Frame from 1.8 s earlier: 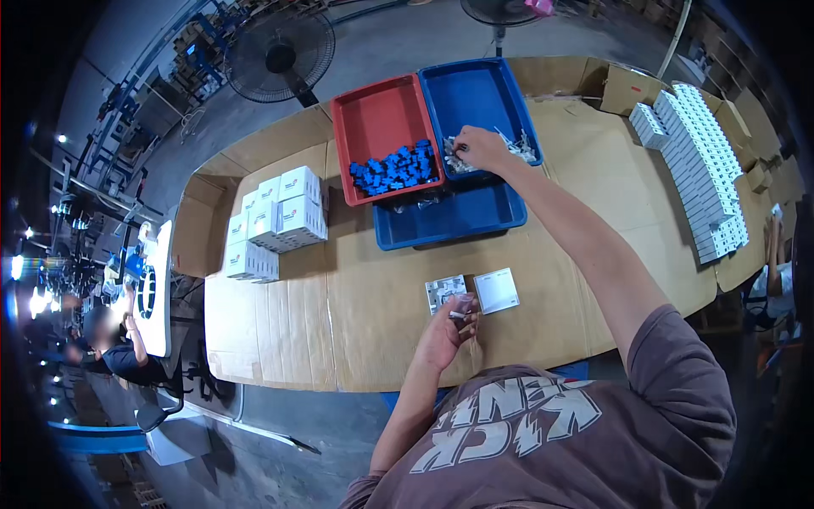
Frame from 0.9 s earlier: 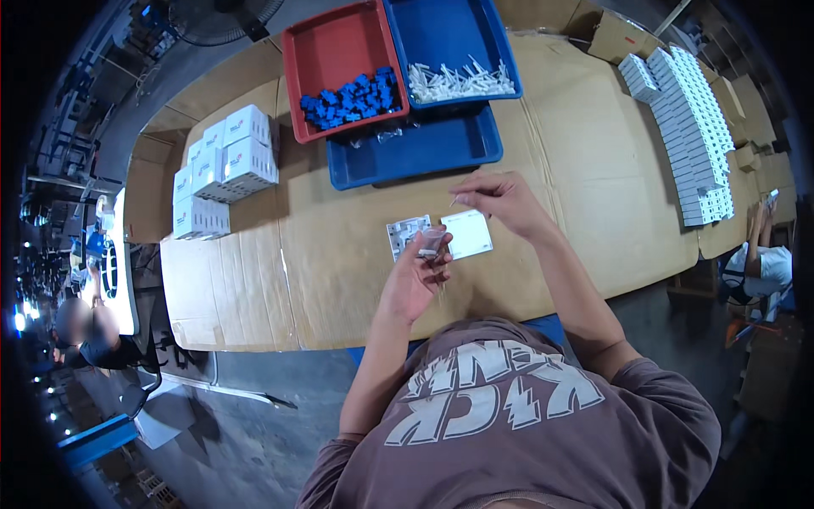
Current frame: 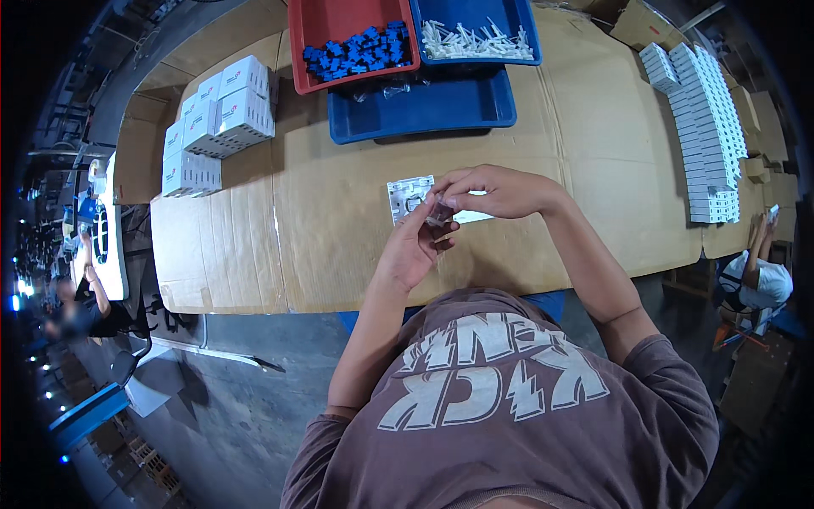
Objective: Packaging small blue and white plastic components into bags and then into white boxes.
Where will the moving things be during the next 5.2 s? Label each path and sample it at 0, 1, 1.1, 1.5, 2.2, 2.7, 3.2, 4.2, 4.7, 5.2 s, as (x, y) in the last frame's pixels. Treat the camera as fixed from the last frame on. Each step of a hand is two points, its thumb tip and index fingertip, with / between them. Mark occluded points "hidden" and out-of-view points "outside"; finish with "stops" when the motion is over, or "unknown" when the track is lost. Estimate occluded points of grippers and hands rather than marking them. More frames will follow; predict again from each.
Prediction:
white plastic pin: hidden hidden hidden hidden hidden hidden hidden (493, 31) (494, 75) (445, 198)
left hand: (423, 199)/(441, 201) (429, 203)/(447, 197) (428, 202)/(447, 198) (425, 199)/(447, 198) (437, 210)/(450, 194) (428, 201)/(448, 195) (425, 200)/(448, 197) (413, 207)/(434, 200) (424, 195)/(453, 191) (428, 196)/(450, 190)
right hand: (450, 206)/(436, 204) (447, 203)/(444, 202) (445, 202)/(442, 203) (443, 189)/(432, 199) (442, 196)/(435, 200) (444, 206)/(434, 205) (438, 203)/(427, 206) (500, 34)/(495, 29) (507, 70)/(503, 64) (454, 190)/(448, 184)

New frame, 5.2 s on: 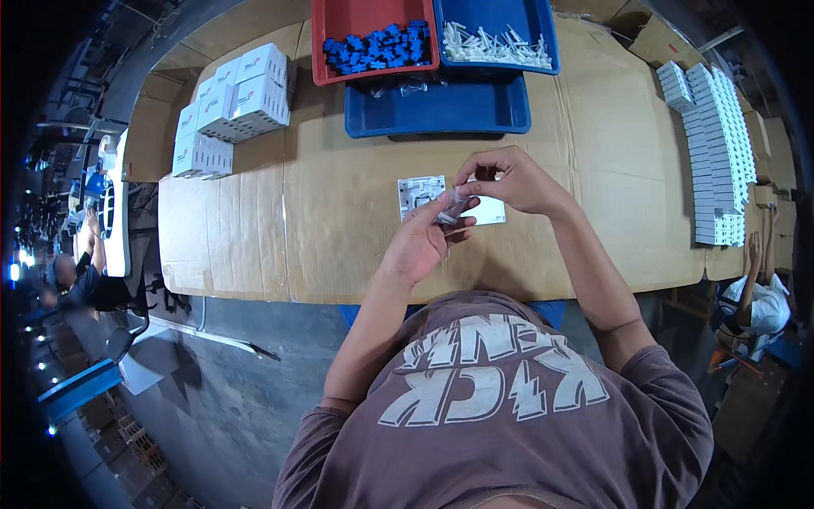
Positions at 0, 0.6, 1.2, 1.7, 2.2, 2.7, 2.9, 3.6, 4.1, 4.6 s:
small clear plastic bag: (452, 209) (450, 210) (450, 212) (452, 222) (459, 228) (453, 219) (459, 214) (458, 195) (458, 200) (458, 201)
white plastic pin: hidden hidden hidden hidden (479, 35) (529, 13) (540, 10) (482, 160) (461, 190) hidden
left hand: (438, 195)/(461, 191) (435, 196)/(457, 191) (437, 196)/(457, 192) (445, 212)/(459, 206) (452, 220)/(469, 221) (441, 205)/(466, 206) (442, 199)/(470, 199) (437, 180)/(466, 180) (440, 185)/(464, 186) (442, 188)/(462, 188)
right hand: (465, 192)/(459, 185) (457, 192)/(450, 202) (452, 196)/(444, 201) (516, 62)/(513, 62) (482, 35)/(481, 28) (546, 9)/(544, 9) (557, 14)/(555, 12) (500, 146)/(500, 139) (470, 181)/(469, 176) (472, 198)/(465, 191)

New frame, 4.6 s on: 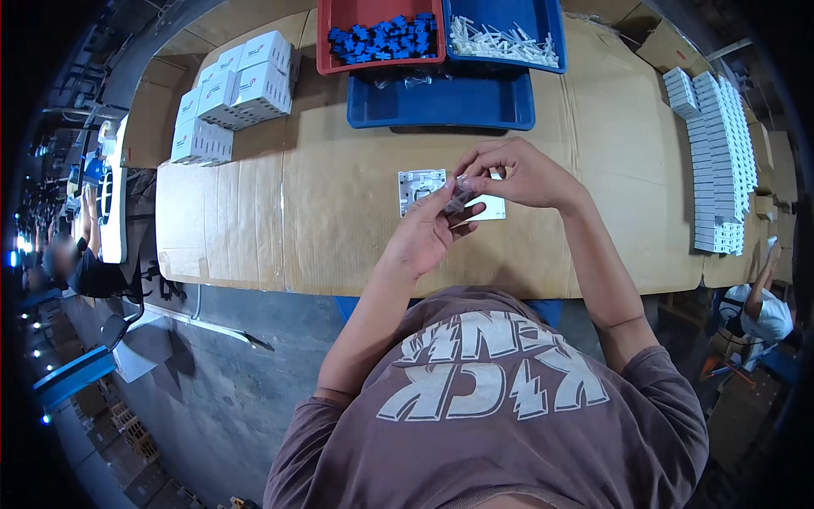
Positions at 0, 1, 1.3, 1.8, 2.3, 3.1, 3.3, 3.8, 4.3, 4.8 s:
left hand: (443, 182)/(463, 183) (458, 188)/(463, 187) (453, 187)/(455, 181) (439, 181)/(442, 178) (433, 182)/(436, 180) (441, 185)/(443, 181) (432, 181)/(439, 178) (422, 190)/(430, 191) (439, 195)/(443, 191) (443, 198)/(441, 195)
right hand: (473, 194)/(466, 185) (472, 184)/(471, 170) (465, 182)/(464, 158) (464, 182)/(461, 177) (457, 186)/(456, 184) (454, 186)/(452, 182) (455, 182)/(451, 179) (468, 191)/(460, 180) (454, 195)/(453, 174) (460, 196)/(453, 175)

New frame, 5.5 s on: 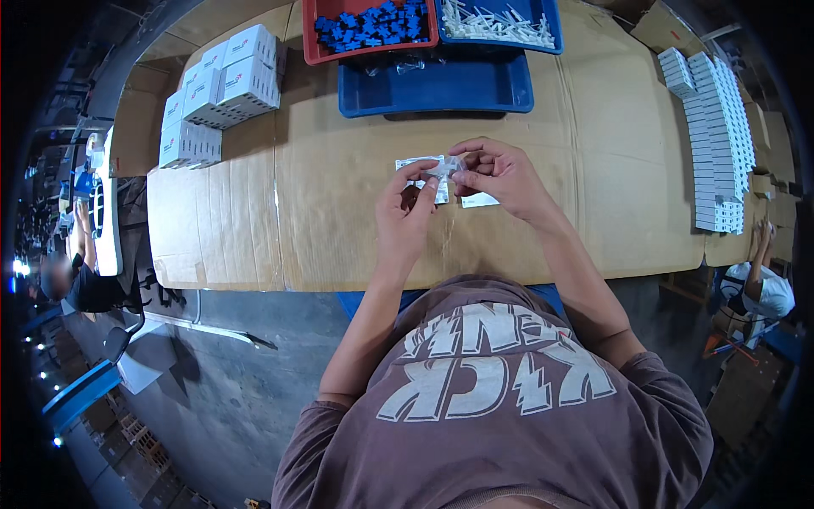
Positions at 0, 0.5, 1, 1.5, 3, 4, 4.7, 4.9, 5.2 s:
small clear plastic bag: (445, 168) (436, 178) (431, 182) (428, 183) (431, 185) (432, 178) (435, 171) (433, 175) (426, 179)
left hand: (438, 186)/(434, 167) (438, 190)/(432, 171) (432, 193)/(430, 172) (425, 192)/(418, 176) (422, 189)/(422, 181) (419, 192)/(420, 188) (422, 187)/(422, 184) (420, 186)/(417, 179) (414, 186)/(411, 177)
right hand: (460, 179)/(451, 156) (454, 186)/(445, 169) (449, 188)/(439, 174) (441, 192)/(434, 175) (433, 193)/(429, 180) (435, 188)/(429, 166) (436, 187)/(433, 152) (437, 184)/(432, 155) (440, 183)/(430, 163)

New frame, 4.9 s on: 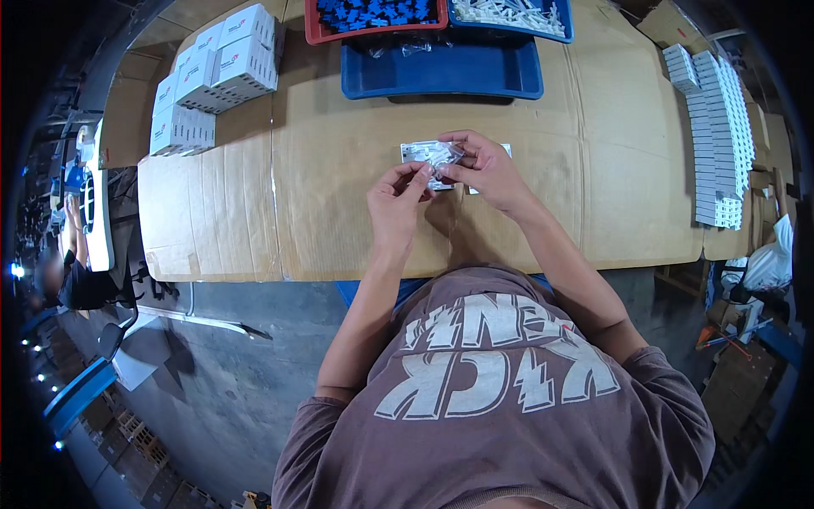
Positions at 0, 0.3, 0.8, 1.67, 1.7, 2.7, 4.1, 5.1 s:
small clear plastic bag: (440, 159) (432, 163) (430, 164) (432, 167) (433, 169) (432, 167) (443, 179) (435, 169)
open white square box: (426, 163) (426, 163) (426, 163) (426, 163) (426, 163) (430, 164) (441, 171) (438, 171)
left hand: (426, 170)/(423, 164) (421, 170)/(417, 162) (423, 174)/(417, 154) (427, 177)/(422, 162) (426, 178)/(421, 163) (419, 172)/(419, 163) (427, 182)/(429, 170) (427, 204)/(412, 154)
right hand: (444, 169)/(439, 139) (448, 168)/(437, 148) (449, 164)/(439, 150) (448, 170)/(439, 157) (448, 170)/(440, 157) (446, 169)/(444, 153) (461, 179)/(457, 171) (467, 102)/(463, 91)

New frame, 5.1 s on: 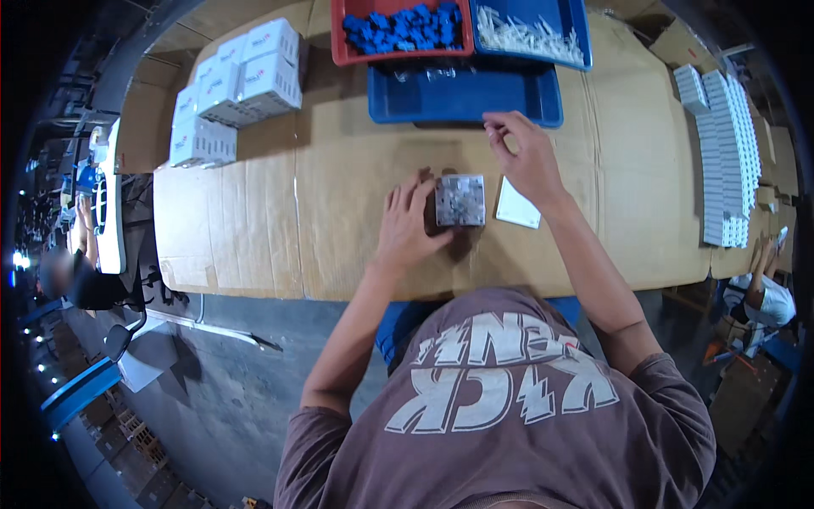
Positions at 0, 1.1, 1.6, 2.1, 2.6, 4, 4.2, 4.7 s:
small blue plastic component: hidden outside (513, 58) (492, 127) (463, 168) (443, 171) (450, 169) (452, 168)
white square lid: (518, 204) (518, 204) (518, 204) (518, 204) (518, 204) (512, 199) (517, 202) (527, 182)
right hand: (491, 134)/(486, 123) (450, 8)/outside (515, 71)/(530, 62) (495, 134)/(495, 116) (464, 182)/(467, 157) (513, 205)/(513, 176) (523, 232)/(524, 197) (546, 178)/(551, 175)

